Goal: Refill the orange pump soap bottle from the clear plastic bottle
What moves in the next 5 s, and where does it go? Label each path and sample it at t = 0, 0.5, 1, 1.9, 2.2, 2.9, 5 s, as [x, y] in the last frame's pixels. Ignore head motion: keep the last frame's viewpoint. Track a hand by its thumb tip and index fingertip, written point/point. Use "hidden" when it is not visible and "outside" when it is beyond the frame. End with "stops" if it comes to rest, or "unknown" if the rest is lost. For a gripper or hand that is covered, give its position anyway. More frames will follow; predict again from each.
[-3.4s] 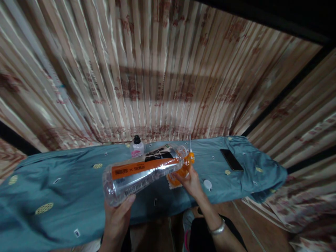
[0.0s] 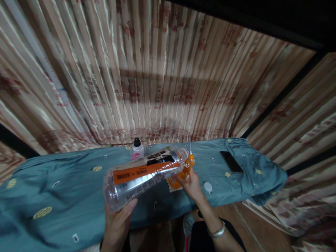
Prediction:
clear plastic bottle with orange label: [144, 178] [144, 177] [145, 177] [146, 177] [146, 176] [147, 177] [158, 180]

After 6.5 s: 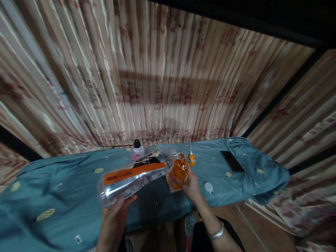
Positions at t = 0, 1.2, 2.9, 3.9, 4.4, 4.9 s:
left hand: [124, 193]/[117, 182] [131, 196]/[119, 183] [130, 198]/[125, 192] [131, 199]/[127, 192] [133, 199]/[129, 193] [135, 196]/[131, 188]

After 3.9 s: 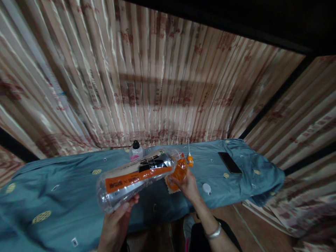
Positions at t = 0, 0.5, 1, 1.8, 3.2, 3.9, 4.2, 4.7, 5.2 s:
left hand: [130, 199]/[126, 193] [132, 199]/[128, 194] [134, 197]/[130, 189] [133, 199]/[131, 188] [134, 198]/[131, 190] [133, 197]/[129, 190] [131, 195]/[129, 190] [130, 193]/[126, 185] [124, 196]/[123, 188]

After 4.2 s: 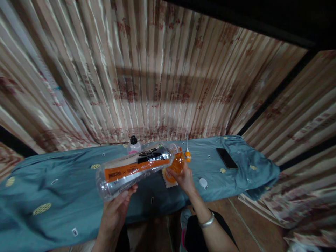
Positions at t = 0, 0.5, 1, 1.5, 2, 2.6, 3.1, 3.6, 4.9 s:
left hand: [128, 188]/[126, 183] [127, 186]/[123, 178] [120, 188]/[121, 181] [119, 188]/[122, 178] [118, 189]/[120, 180] [117, 189]/[119, 175] [118, 190]/[121, 177] [118, 189]/[119, 174] [119, 189]/[121, 171]

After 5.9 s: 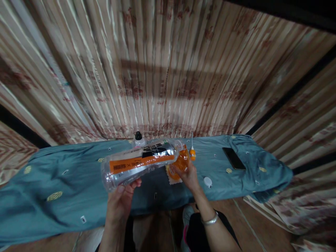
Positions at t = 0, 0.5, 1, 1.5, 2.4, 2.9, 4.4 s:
left hand: [123, 183]/[128, 169] [124, 183]/[129, 172] [126, 181]/[122, 168] [126, 181]/[111, 162] stops

